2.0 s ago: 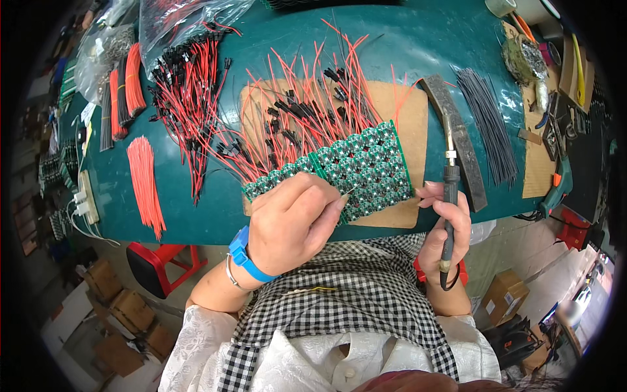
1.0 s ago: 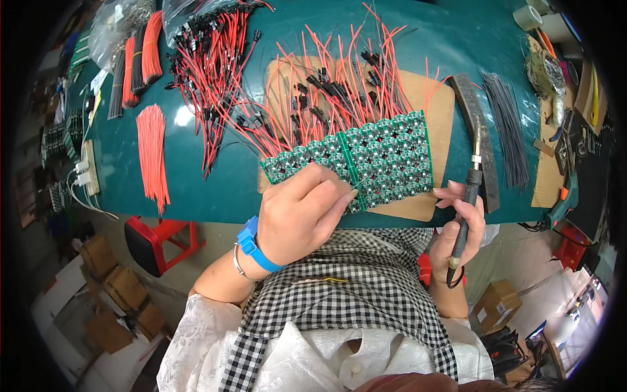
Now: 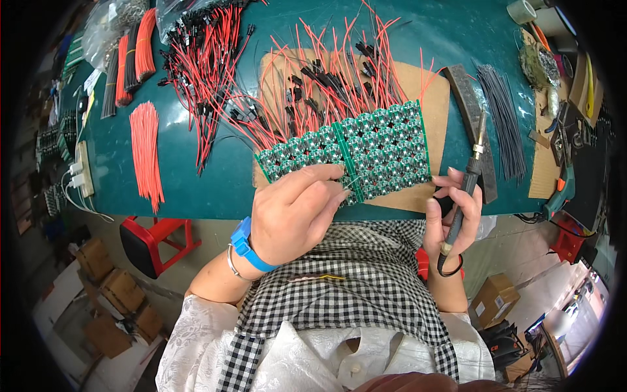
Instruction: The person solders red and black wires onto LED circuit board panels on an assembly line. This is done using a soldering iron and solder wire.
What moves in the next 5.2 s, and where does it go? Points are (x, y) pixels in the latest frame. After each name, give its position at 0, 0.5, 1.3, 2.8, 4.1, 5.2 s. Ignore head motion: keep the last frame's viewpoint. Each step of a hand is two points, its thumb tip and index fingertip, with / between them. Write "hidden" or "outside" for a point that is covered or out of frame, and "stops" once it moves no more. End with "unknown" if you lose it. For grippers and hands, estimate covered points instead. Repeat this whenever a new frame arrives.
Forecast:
soldering iron: (471, 176) (472, 173) (469, 170) (484, 179) (473, 179) (475, 179)
solder wire: (353, 184) (355, 187) (281, 205) (260, 185) (264, 188) (266, 185)
left hand: (337, 192)/(335, 192) (339, 196)/(341, 195) (291, 197)/(284, 199) (265, 183)/(264, 176) (270, 186)/(266, 182) (275, 187)/(270, 182)
right hand: (432, 198)/(451, 186) (428, 192)/(449, 184) (427, 188)/(449, 177) (435, 195)/(466, 184) (431, 197)/(454, 185) (434, 197)/(456, 183)

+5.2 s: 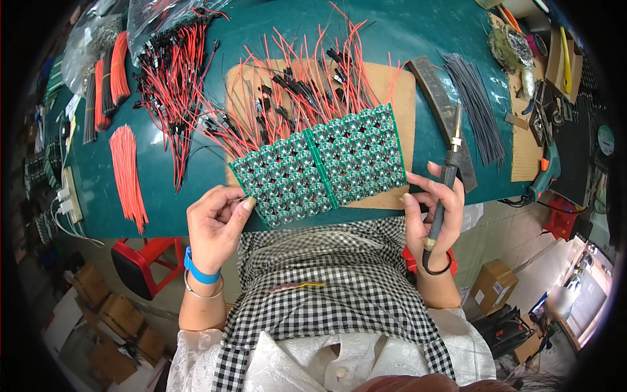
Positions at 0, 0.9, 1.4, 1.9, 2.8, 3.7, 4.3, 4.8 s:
green LED circuit board panel with red and black wires: (321, 168) (326, 167) (328, 168) (328, 167) (361, 153) (340, 154) (346, 128) (348, 135)
soldering iron: (451, 171) (446, 159) (445, 156) (460, 154) (548, 136) (382, 197) (341, 129) (352, 120)
solder wire: (242, 199) (251, 200) (250, 200) (247, 196) hidden hidden (310, 207) (315, 200)
left hand: (250, 200)/(245, 196) (256, 200)/(246, 198) (260, 200)/(249, 198) (256, 196)/(247, 195) (263, 204)/(252, 200) (296, 251)/(287, 236) (300, 200)/(298, 187) (301, 201)/(299, 192)
right hand: (410, 193)/(431, 177) (402, 185)/(421, 168) (403, 183)/(421, 167) (406, 188)/(438, 166) (478, 178)/(540, 146) (355, 242)/(347, 240) (327, 180)/(318, 157) (334, 177)/(329, 140)

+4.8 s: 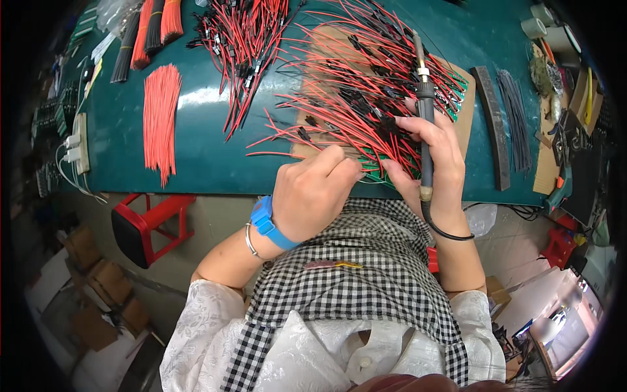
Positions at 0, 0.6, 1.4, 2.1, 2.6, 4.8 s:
soldering iron: (426, 106) (517, 145) (567, 185) (580, 181) (582, 184) (575, 162)
solder wire: (370, 177) (418, 194) hidden hidden hidden (466, 281)
left hand: (354, 177)/(357, 166) (388, 187)/(411, 160) (364, 185)/(378, 164) (378, 173)/(388, 160) (410, 162)/(424, 150) (372, 250)/(378, 239)
right hand: (394, 157)/(405, 118) (450, 173)/(495, 153) (576, 227)/(571, 198) (584, 228)/(580, 209) (586, 223)/(583, 208) unknown

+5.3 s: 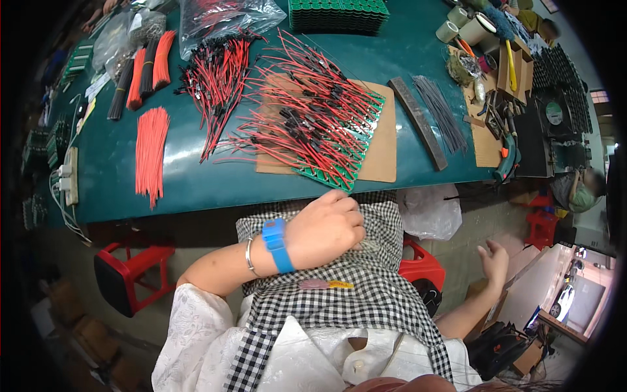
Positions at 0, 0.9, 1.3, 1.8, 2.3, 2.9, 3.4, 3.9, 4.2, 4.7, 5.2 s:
soldering iron: (512, 125) (512, 125) (512, 125) (512, 125) (512, 125) (520, 133) (445, 158) (419, 148) (413, 146) (413, 144) (426, 146)
left hand: (357, 247)/(363, 236) (334, 137)/(346, 129) (337, 127)/(348, 118) (351, 123)/(352, 116) (348, 122)/(349, 116) (353, 117)/(361, 111) (354, 126)/(354, 120) stops
right hand: (489, 247)/(493, 239) (366, 130)/(371, 128) (373, 126)/(376, 121) (411, 135)/(409, 118) (509, 155)/(508, 146) (532, 156)/(525, 151) (444, 178)/(454, 169) (417, 165)/(422, 156) (411, 163)/(418, 155) (412, 161)/(418, 154) (428, 162)/(434, 154)

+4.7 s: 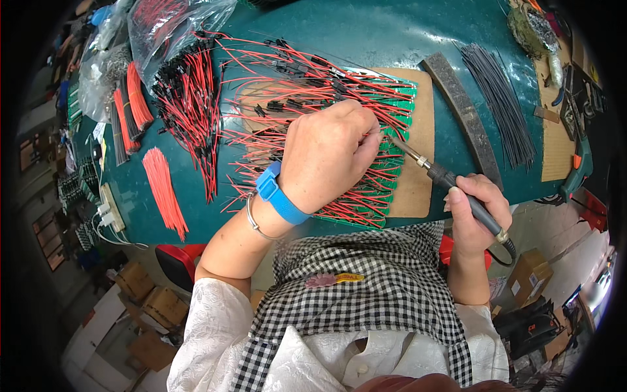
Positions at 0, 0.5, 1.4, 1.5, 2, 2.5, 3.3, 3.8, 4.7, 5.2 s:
green LED circuit board panel with red and black wires: (361, 148) (361, 148) (362, 145) (366, 146) (354, 145) (335, 140) (354, 166) (353, 191) (367, 195) (367, 194)
soldering iron: (448, 181) (465, 189) (504, 184) (533, 190) (599, 138) (585, 127) stops
left hand: (372, 134)/(367, 132) (371, 134)/(368, 133) (370, 133)/(374, 128) (368, 134)/(381, 129) (362, 118)/(369, 93) (353, 119)/(334, 65) (312, 284)/(308, 262) (305, 205)/(328, 182) (301, 220)/(324, 189) (301, 219)/(324, 192)
right hand: (449, 187)/(458, 179) (469, 196)/(480, 184) (521, 203)/(523, 186) (551, 208)/(550, 191) (605, 170)/(600, 155) (569, 134)/(564, 117) (408, 170)/(396, 152) (443, 204)/(443, 162) (452, 195)/(454, 142) (450, 187)/(448, 137)

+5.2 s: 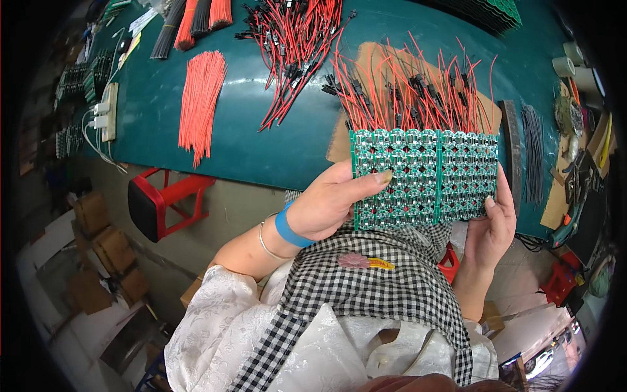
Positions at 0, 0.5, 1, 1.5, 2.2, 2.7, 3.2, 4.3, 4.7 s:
left hand: (387, 175)/(409, 161) (379, 181)/(402, 164) (368, 185)/(389, 158) (383, 189)/(402, 169) (389, 234)/(407, 174) (382, 197)/(403, 165) (355, 145)/(398, 150) (360, 142)/(397, 150) (362, 143)/(398, 150)

